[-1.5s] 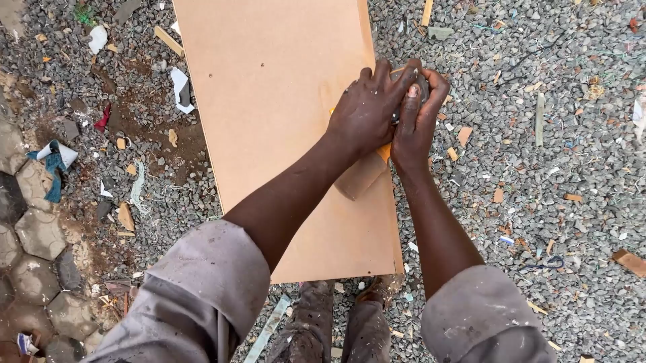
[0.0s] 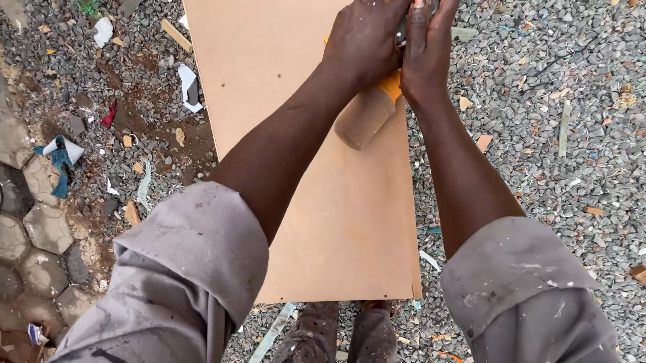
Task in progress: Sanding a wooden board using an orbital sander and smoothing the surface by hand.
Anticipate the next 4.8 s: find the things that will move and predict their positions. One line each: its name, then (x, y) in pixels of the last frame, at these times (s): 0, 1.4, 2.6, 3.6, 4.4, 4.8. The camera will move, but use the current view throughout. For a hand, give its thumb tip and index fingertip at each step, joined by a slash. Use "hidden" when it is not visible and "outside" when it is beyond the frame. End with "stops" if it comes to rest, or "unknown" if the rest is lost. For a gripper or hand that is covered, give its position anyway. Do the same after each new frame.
orange and gray orbital sander: (396, 45) (356, 230) (383, 96) (409, 318) (394, 333) (399, 337)
left hand: (402, 35)/(413, 1) (359, 246)/(379, 202) (396, 87)/(412, 25) (420, 337)/(443, 306) (403, 353)/(421, 318) (418, 353)/(428, 322)
right hand: (421, 3)/outside (386, 234)/(392, 207) (408, 63)/(411, 41) (445, 329)/(449, 298) (424, 347)/(429, 308) outside/(429, 322)

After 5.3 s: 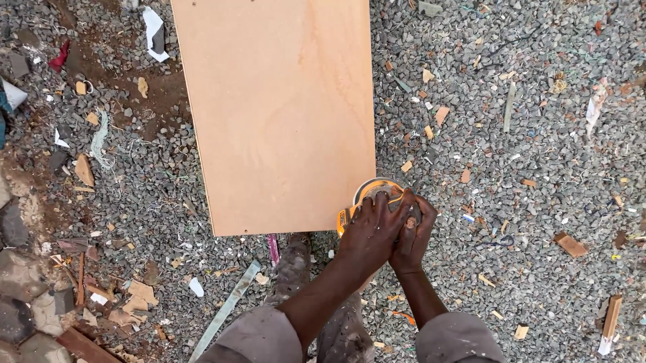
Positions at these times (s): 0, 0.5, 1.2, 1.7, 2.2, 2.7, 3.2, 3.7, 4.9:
orange and gray orbital sander: (380, 215) (361, 149) (292, 7) outside outside outside (136, 28) (149, 62) (178, 85)
left hand: (390, 224)/(412, 194) (362, 159)/(374, 105) (300, 4)/outside outside unknown
right hand: (420, 222)/(424, 199) (384, 130)/(385, 110) outside outside outside outside outside (122, 19)/(130, 9) (156, 51)/(158, 35)

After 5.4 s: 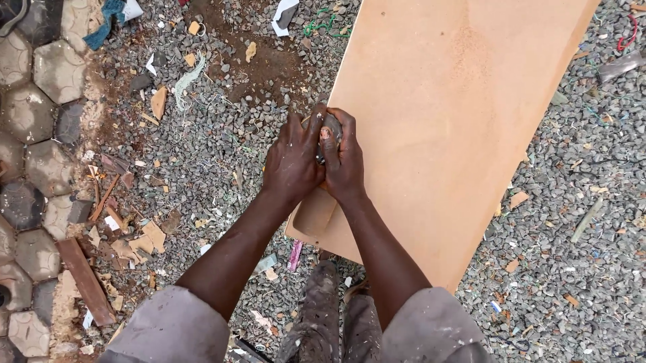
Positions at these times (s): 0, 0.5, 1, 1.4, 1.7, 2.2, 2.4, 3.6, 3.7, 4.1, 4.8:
orange and gray orbital sander: (321, 156) (323, 175) (321, 142) (308, 151) (308, 155) (310, 157) (308, 191) (299, 202) (295, 197) (304, 165) (323, 104)
left hand: (320, 155)/(324, 107) (322, 190)/(309, 136) (340, 161)/(302, 124) (321, 170)/(287, 143) (321, 174)/(290, 141) (319, 176)/(289, 139) (311, 213)/(294, 153) (301, 206)/(289, 162) (297, 198)/(285, 153) (302, 173)/(297, 120) (319, 109)/(320, 49)
right hand: (328, 131)/(331, 110) (337, 155)/(336, 134) (341, 112)/(338, 94) (327, 124)/(329, 105) (330, 131)/(333, 113) (326, 134)/(331, 117) (311, 169)/(313, 148) (301, 183)/(304, 162) (299, 175)/(301, 154) (307, 142)/(310, 123) (326, 75)/(328, 59)

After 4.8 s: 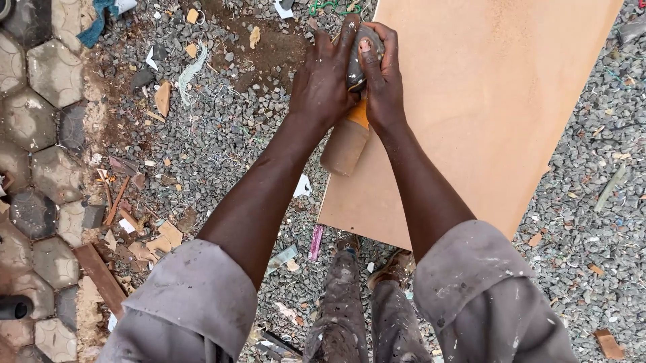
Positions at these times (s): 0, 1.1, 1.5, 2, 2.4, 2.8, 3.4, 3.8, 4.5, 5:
orange and gray orbital sander: (358, 81) (315, 239) (327, 216) (336, 185) (348, 143) (359, 101) (337, 182) (333, 225) (327, 206) (336, 178)
left hand: (350, 88)/(352, 19) (309, 246)/(301, 211) (320, 223)/(312, 184) (332, 188)/(324, 145) (344, 142)/(336, 91) (351, 111)/(348, 46) (341, 188)/(329, 139) (331, 229)/(318, 196) (326, 210)/(310, 169) (335, 181)/(321, 135)
right hand: (368, 45)/(366, 28) (314, 231)/(314, 205) (326, 205)/(325, 182) (340, 166)/(339, 144) (353, 114)/(350, 94) (367, 70)/(363, 54) (346, 163)/(345, 141) (334, 210)/(330, 188) (327, 189)/(322, 167) (337, 157)/(333, 136)

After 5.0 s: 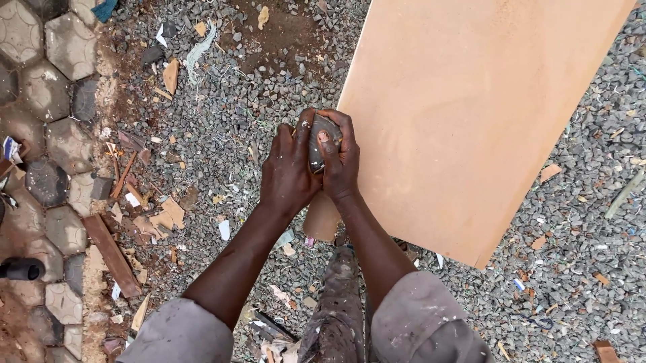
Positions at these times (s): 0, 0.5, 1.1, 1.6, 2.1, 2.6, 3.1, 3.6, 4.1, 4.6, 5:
orange and gray orbital sander: (321, 154) (332, 121) (341, 101) (351, 69) (351, 65) (320, 157) (308, 205) (305, 211) (307, 206) (307, 204) (301, 212)
left hand: (321, 158)/(308, 109) (330, 127)/(320, 76) (334, 109)/(326, 51) (347, 85)/(335, 20) (349, 86)/(336, 11) (319, 168)/(304, 120) (305, 211)/(285, 168) (303, 220)/(282, 177) (303, 212)/(284, 169) (306, 205)/(290, 164) (304, 208)/(292, 164)
right hand: (322, 131)/(320, 111) (335, 93)/(332, 76) (341, 71)/(338, 54) (356, 34)/(351, 19) (355, 32)/(351, 17) (317, 139)/(317, 117) (295, 192)/(296, 169) (291, 200)/(291, 176) (294, 192)/(294, 169) (302, 185)/(301, 163) (303, 188)/(303, 166)

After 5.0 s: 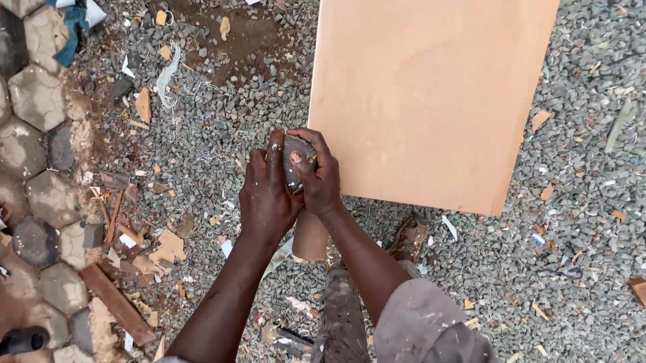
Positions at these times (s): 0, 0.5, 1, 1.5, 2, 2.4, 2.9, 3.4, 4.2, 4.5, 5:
orange and gray orbital sander: (301, 174) (300, 181) (306, 150) (352, 77) (315, 141) (304, 178) (299, 178) (295, 180) (292, 168) (289, 148) (297, 137)
left hand: (303, 172)/(282, 125) (304, 185)/(287, 137) (305, 155)/(289, 103) (364, 76)/(343, 17) (322, 141)/(297, 92) (311, 183)/(286, 135) (303, 187)/(279, 139) (298, 188)/(277, 140) (290, 173)/(268, 122) (290, 154)/(272, 105) (298, 144)/(281, 89)
right hand: (298, 144)/(294, 124) (298, 161)/(299, 138) (300, 118)/(294, 102) (357, 8)/(349, 31) (309, 87)/(301, 94) (299, 134)/(292, 136) (292, 137)/(286, 136) (288, 139)/(283, 138) (279, 124)/(275, 125) (286, 104)/(280, 103) (297, 90)/(290, 88)

